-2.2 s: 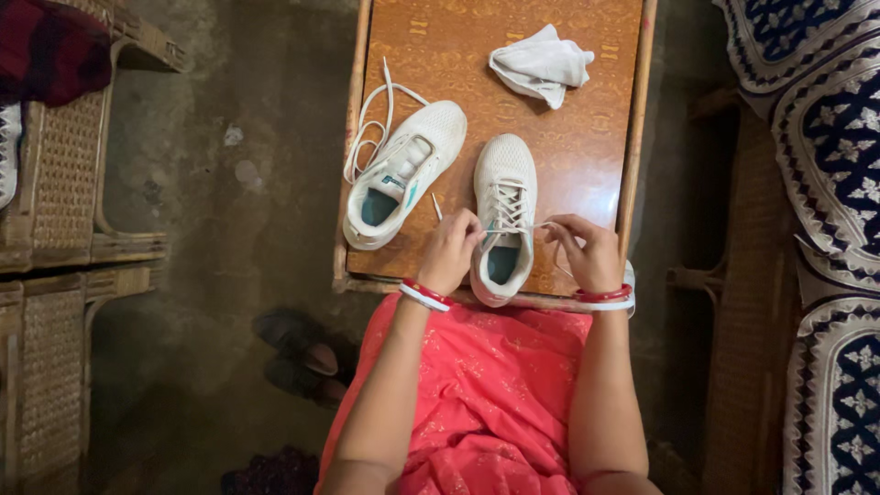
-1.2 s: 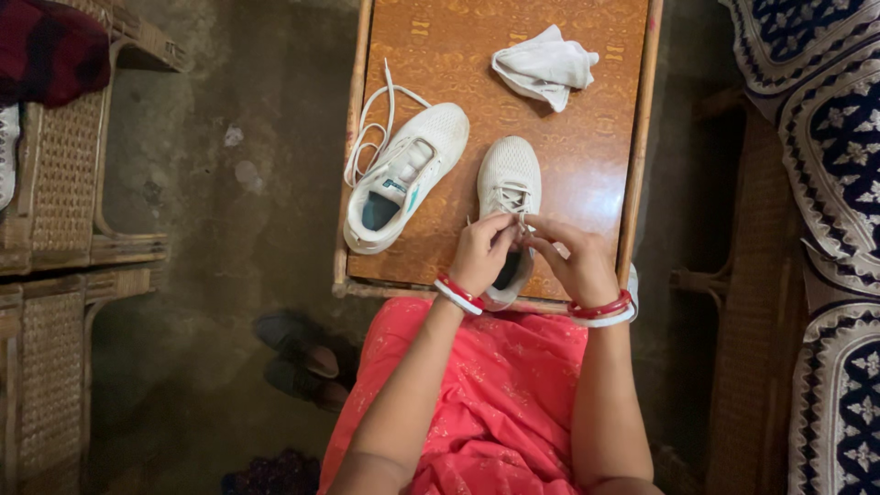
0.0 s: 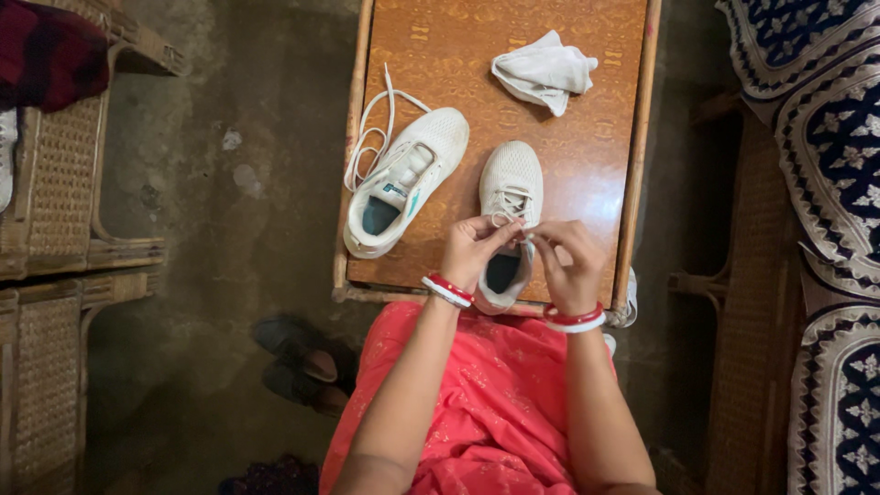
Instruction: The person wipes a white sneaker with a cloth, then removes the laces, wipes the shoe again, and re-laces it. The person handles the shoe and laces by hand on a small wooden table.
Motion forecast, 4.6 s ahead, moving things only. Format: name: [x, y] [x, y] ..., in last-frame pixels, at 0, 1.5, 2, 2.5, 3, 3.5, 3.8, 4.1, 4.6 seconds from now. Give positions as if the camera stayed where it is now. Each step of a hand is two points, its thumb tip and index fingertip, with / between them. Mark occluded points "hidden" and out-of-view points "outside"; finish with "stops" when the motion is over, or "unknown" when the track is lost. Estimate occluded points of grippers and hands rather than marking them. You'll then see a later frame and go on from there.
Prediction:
white sneaker with laces: [509, 220] [513, 221] [512, 215] [505, 202] [504, 196] [523, 224] [613, 308] [673, 441] [651, 459]
left hand: [515, 226]/[520, 225] [506, 239]/[514, 233] [491, 228]/[484, 223] [464, 238]/[438, 212] [467, 344]/[458, 312] [468, 389]/[464, 355] [537, 456]/[541, 422] outside outside
right hand: [535, 236]/[535, 227] [530, 235]/[537, 207] [557, 224]/[577, 212] [574, 249]/[582, 225] [457, 254]/[469, 218] [521, 292]/[535, 279] [613, 386]/[641, 380] outside/[690, 483] outside/[660, 482]

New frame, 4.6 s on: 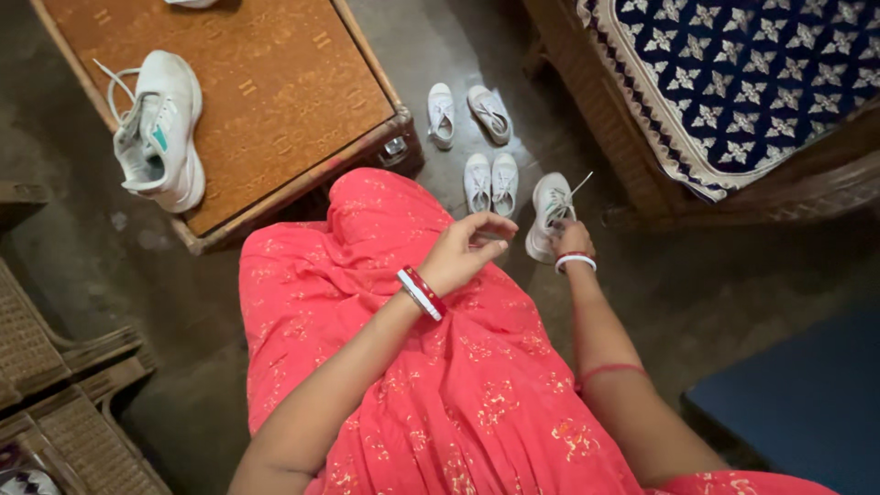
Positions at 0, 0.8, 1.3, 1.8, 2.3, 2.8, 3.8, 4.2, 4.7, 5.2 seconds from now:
left hand: [503, 246]/[511, 229] [424, 222]/[432, 212] [283, 258]/[287, 245] [259, 281]/[260, 261] [253, 230]/[255, 216] [203, 126]/[189, 115] [206, 127]/[200, 122] [218, 121]/[212, 119] [252, 115]/[238, 98] [223, 82]/[197, 50]
right hand: [550, 239]/[554, 221] [456, 196]/[448, 190] [323, 240]/[310, 239] [274, 255]/[260, 257] [276, 185]/[264, 184] [243, 104]/[234, 102] [231, 105]/[220, 84] [256, 124]/[239, 109] [250, 123]/[262, 117] [250, 37]/[241, 17]

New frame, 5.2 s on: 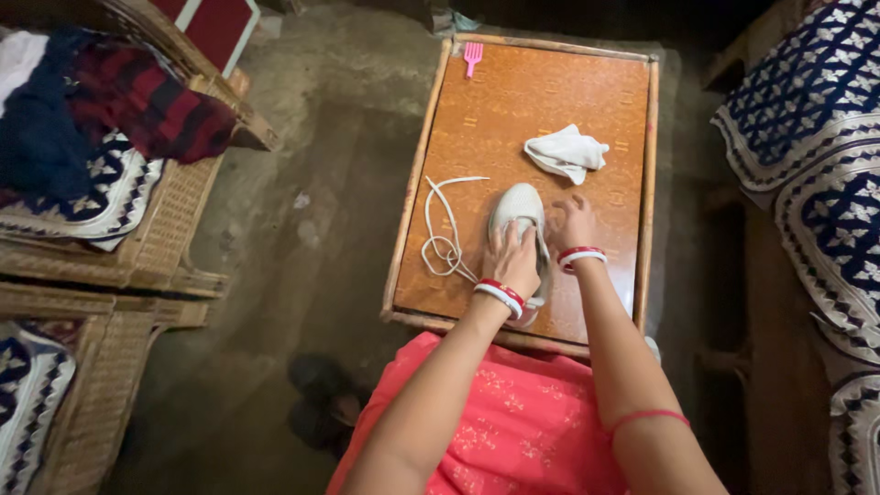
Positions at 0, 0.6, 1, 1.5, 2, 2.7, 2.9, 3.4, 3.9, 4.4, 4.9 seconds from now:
left hand: [529, 264]/[532, 229] [527, 263]/[528, 235] [545, 261]/[517, 205] [549, 258]/[550, 242] [545, 278]/[534, 247] [531, 287]/[520, 241] [552, 299]/[508, 248] [523, 300]/[506, 274] [510, 287]/[507, 290] [508, 280]/[499, 278] [507, 280]/[498, 278]
right hand: [551, 221]/[556, 204] [558, 199]/[559, 178] [576, 184]/[563, 175] [553, 256]/[555, 224] [568, 238]/[574, 214] [535, 243]/[537, 220] [516, 244]/[517, 219] [508, 259]/[504, 249] [499, 263]/[495, 264] [561, 231]/[557, 220] [537, 235]/[536, 218]

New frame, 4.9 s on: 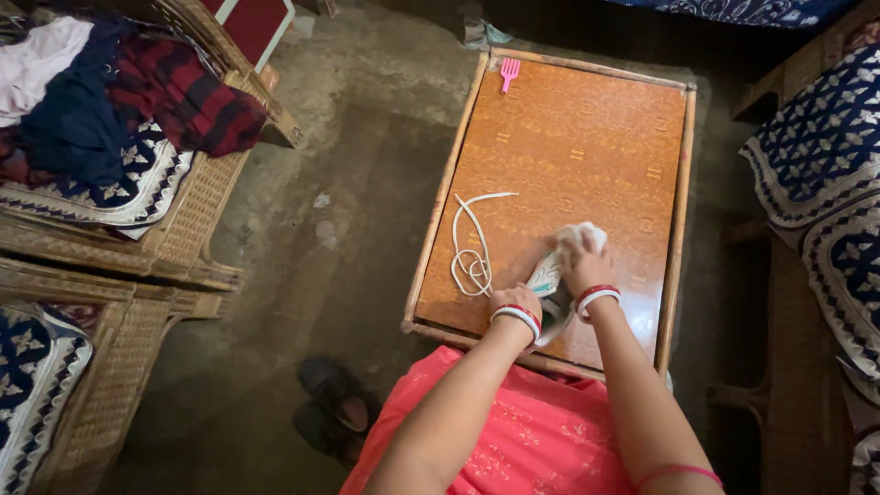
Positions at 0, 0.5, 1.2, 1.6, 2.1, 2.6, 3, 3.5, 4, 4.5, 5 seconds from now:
left hand: [528, 296]/[518, 294] [529, 292]/[521, 293] [532, 289]/[526, 291] [532, 289]/[525, 291] [535, 294]/[527, 290] [532, 288]/[527, 286] [532, 294]/[523, 287] [537, 291]/[522, 280] [538, 272]/[533, 267] [515, 225]/[510, 216] [516, 235]/[507, 228]
right hand: [562, 253]/[561, 235] [585, 262]/[599, 249] [558, 269]/[573, 259] [558, 315]/[566, 325] [556, 295]/[582, 273] [550, 314]/[563, 309] [584, 296]/[568, 310] [579, 286]/[566, 303] [557, 282]/[589, 260] [537, 252]/[568, 241] [539, 255]/[567, 250]

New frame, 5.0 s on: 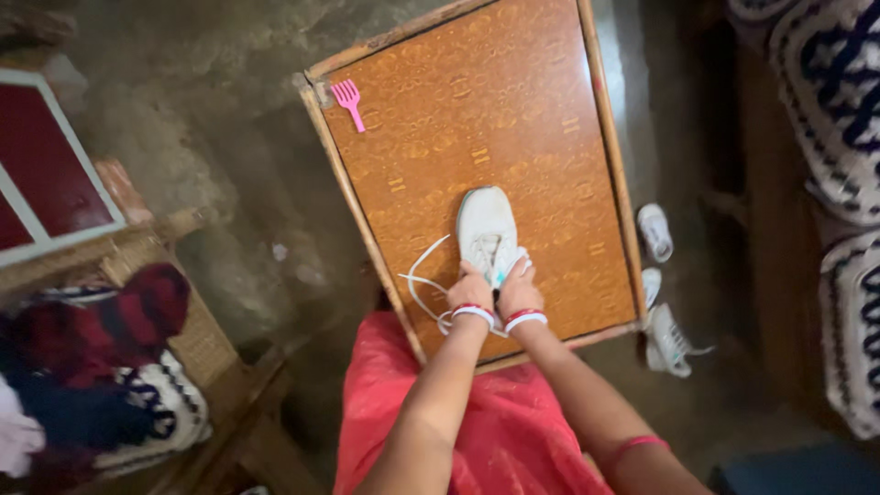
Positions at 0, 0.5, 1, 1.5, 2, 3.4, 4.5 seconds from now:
left hand: [475, 272]/[461, 266] [477, 277]/[465, 265] [467, 266]/[462, 255] [465, 264]/[455, 255] [462, 273]/[456, 244] [432, 361]/[422, 304] [430, 342]/[435, 290]
right hand: [507, 283]/[528, 255] [508, 290]/[530, 263] [486, 295]/[518, 285] [469, 297]/[512, 284] [480, 290]/[507, 278] [461, 341]/[482, 313] [425, 342]/[475, 332]

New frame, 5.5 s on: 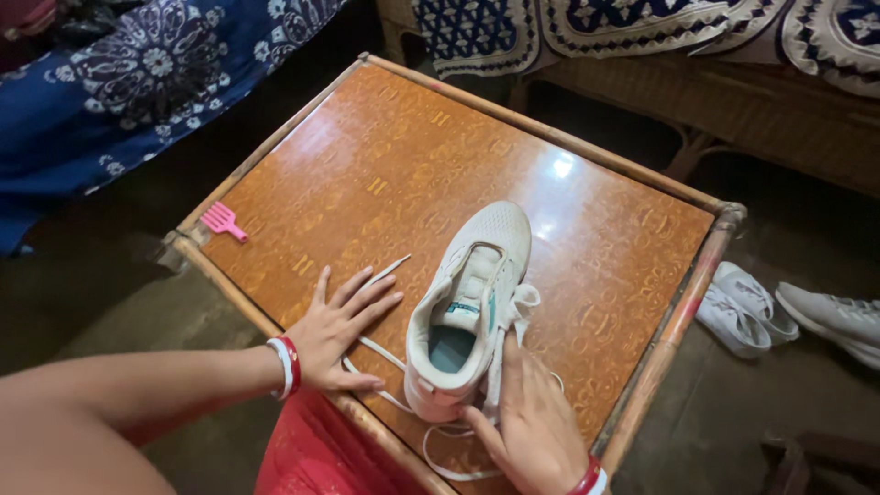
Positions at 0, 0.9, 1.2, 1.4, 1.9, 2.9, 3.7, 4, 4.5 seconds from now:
left hand: [383, 386]/[399, 293] [372, 451]/[381, 326] [342, 477]/[356, 347] [332, 446]/[335, 324] [364, 304]/[385, 235] [412, 263]/[413, 196] [409, 265]/[394, 177] [407, 260]/[393, 175] [382, 238]/[388, 193]
right hand: [470, 411]/[517, 327] [514, 307]/[507, 304] [505, 312]/[504, 306] [508, 334]/[509, 339] [486, 277]/[495, 247] [437, 273]/[421, 249] [463, 234]/[457, 207] [417, 263]/[402, 243] [465, 228]/[475, 197]

